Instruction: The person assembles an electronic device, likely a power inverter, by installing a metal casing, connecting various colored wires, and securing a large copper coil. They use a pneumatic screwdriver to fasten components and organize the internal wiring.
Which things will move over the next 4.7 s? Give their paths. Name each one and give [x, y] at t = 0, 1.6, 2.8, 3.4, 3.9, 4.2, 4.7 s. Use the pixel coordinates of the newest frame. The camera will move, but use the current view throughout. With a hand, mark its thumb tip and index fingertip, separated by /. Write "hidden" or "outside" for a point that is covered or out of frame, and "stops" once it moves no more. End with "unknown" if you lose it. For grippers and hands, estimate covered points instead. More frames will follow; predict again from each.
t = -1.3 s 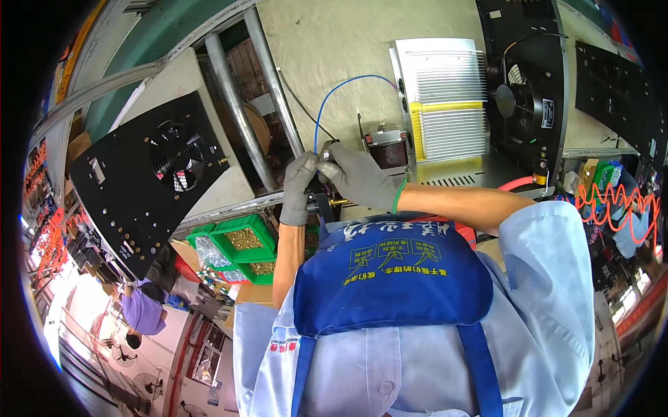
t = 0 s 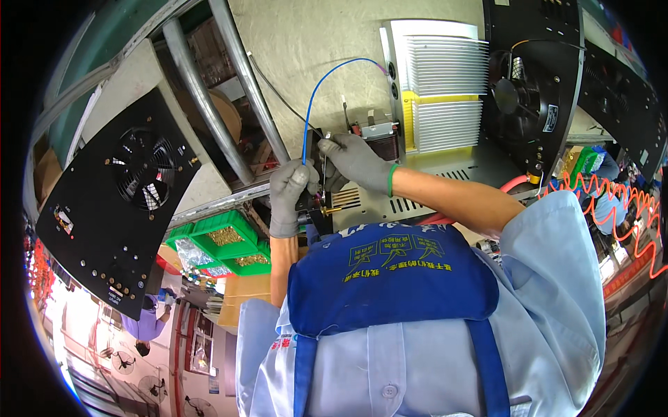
blue wire: [324, 77] [308, 80] [318, 97] [314, 82] [335, 66] [322, 73] [291, 52]
thin black wire: [282, 99] [281, 92] [289, 124] [299, 109] [310, 103] [308, 102] hidden
left hand: [304, 169]/[314, 180] [303, 109]/[310, 108] [307, 104]/[301, 108] [329, 80]/[321, 79] [344, 61]/[342, 67] [330, 62]/[326, 70] [300, 123]/[299, 127]
right hand: [320, 145]/[324, 161] [281, 73]/[278, 45] [488, 181]/[500, 167] [467, 176]/[470, 167] [475, 179]/[483, 173] [472, 223]/[487, 219] [420, 235]/[425, 229]

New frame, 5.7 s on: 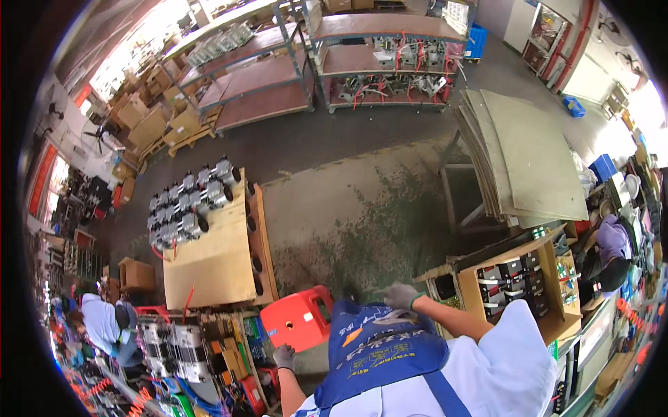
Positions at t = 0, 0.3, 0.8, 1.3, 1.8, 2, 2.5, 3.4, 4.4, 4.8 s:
metal mounting plate with copper coil and wires: [384, 56] [384, 56] [384, 56] [384, 56] [384, 56] [384, 56] [384, 56] [386, 61] [376, 72] [369, 80]
left hand: [283, 342]/[285, 343] [322, 329]/[320, 328] [307, 279]/[305, 277] [327, 175]/[327, 178] [336, 160]/[334, 162] [345, 130]/[342, 132] [388, 65]/[386, 68] [390, 61]/[388, 62] [369, 81]/[368, 82] [385, 111]/[386, 115]
right hand: [385, 299]/[388, 296] [361, 287]/[364, 286] [369, 203]/[374, 205] [392, 141]/[395, 144] [394, 118]/[397, 123] [405, 106]/[407, 111] [413, 88]/[415, 93] [419, 57]/[420, 59] [382, 63]/[379, 62] [369, 67]/[364, 70]

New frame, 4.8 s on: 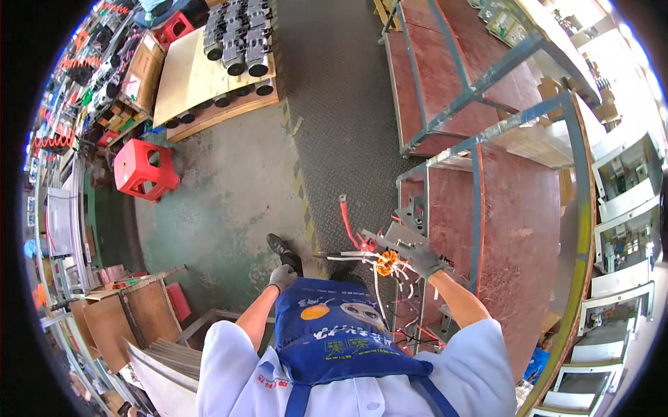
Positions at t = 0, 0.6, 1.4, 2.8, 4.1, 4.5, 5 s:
metal mounting plate with copper coil and wires: [399, 248] [243, 187] [113, 173] [52, 188] hidden [52, 242] [53, 239]
left hand: [295, 271]/[293, 271] [225, 249]/[227, 248] [98, 174]/[100, 173] [55, 233]/[56, 220] [47, 276]/[47, 273] [55, 269]/[55, 266] [71, 236]/[74, 238]
right hand: [409, 256]/[403, 245] [216, 183]/[224, 179] [97, 165]/[89, 163] [43, 180]/[41, 178] unknown

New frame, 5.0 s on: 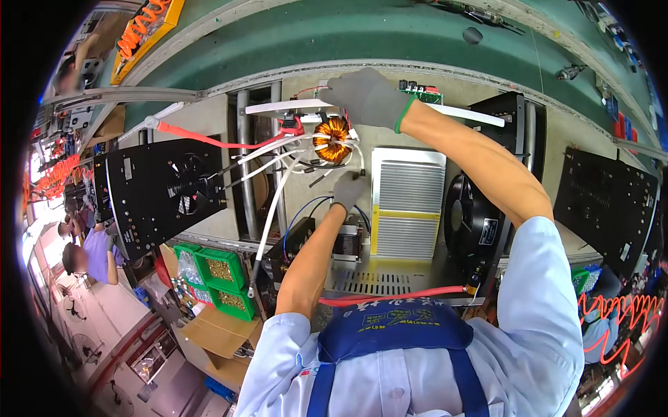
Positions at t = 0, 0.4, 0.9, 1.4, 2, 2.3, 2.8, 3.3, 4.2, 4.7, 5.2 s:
metal mounting plate with copper coil and wires: [355, 113] [350, 113] [354, 117] [366, 150] [394, 154] [402, 145] [399, 138] [395, 148] [381, 160] [365, 158] [368, 157]
left hand: [360, 171]/[355, 175] [322, 169]/[319, 170] [327, 174]/[325, 172] [336, 197]/[335, 193] [401, 159]/[400, 130] [409, 147]/[414, 119] [397, 140]/[408, 117] [391, 147]/[405, 129] [373, 163]/[373, 119] [320, 159]/[309, 147] [321, 152]/[312, 145]
right hand: [348, 110]/[331, 99] [342, 110]/[328, 103] [348, 118]/[327, 107] [369, 153]/[347, 144] [518, 125]/[531, 104] [503, 169]/[520, 148] [500, 190]/[511, 168] [502, 189]/[511, 165] [465, 158]/[481, 129] [372, 103]/[378, 99] [373, 112]/[376, 109]

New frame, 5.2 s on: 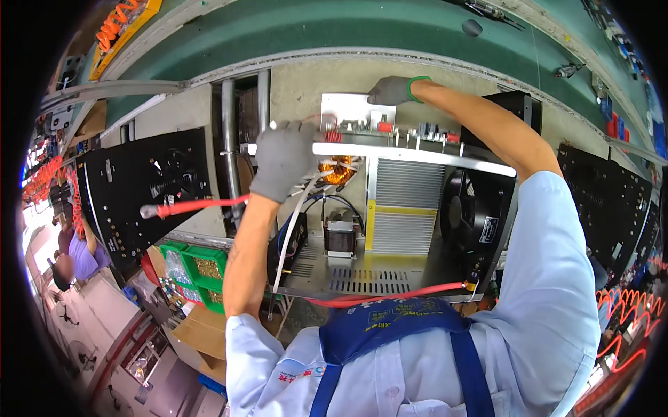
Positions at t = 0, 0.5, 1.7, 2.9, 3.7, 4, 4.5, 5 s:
metal mounting plate with copper coil and wires: [365, 149] [356, 129] [342, 128] [371, 126] [372, 146] [369, 149] [372, 146] [378, 131]
left hand: [319, 144]/[308, 137] [313, 139]/[310, 120] [252, 134]/[252, 123] [280, 125]/[285, 127] [278, 138]/[278, 137] [279, 138]/[277, 135] [278, 144]/[274, 137] [238, 243]/[237, 242]
right hand: [371, 101]/[373, 99] [357, 89]/[355, 78] [358, 144]/[360, 111] [404, 204]/[387, 156] [440, 167]/[462, 142] [449, 165]/[470, 157] [462, 171]/[479, 152] [487, 226]/[504, 211]

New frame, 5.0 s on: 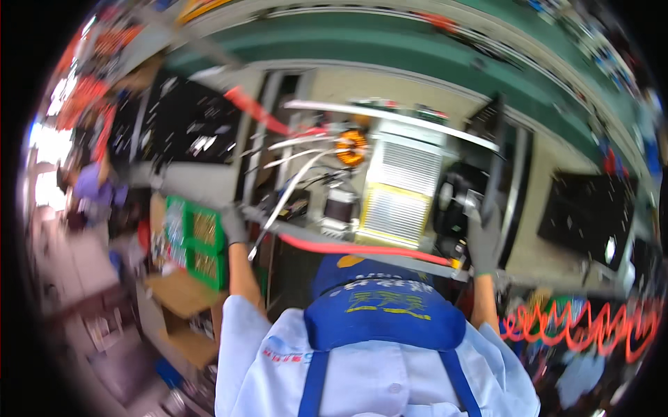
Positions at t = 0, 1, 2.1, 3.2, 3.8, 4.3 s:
pneumatic screwdriver: hidden hidden hidden [464, 310] [514, 269] [502, 227]
left hand: [245, 204]/[244, 205] [225, 207]/[228, 207] [206, 218]/[208, 222] [307, 161]/[318, 172] [485, 195]/[486, 198] [474, 162]/[472, 169]
right hand: [476, 212]/[493, 205] [479, 229]/[498, 223] [471, 230]/[485, 233] [461, 296]/[459, 298] [508, 297]/[515, 279] [502, 257]/[502, 234]

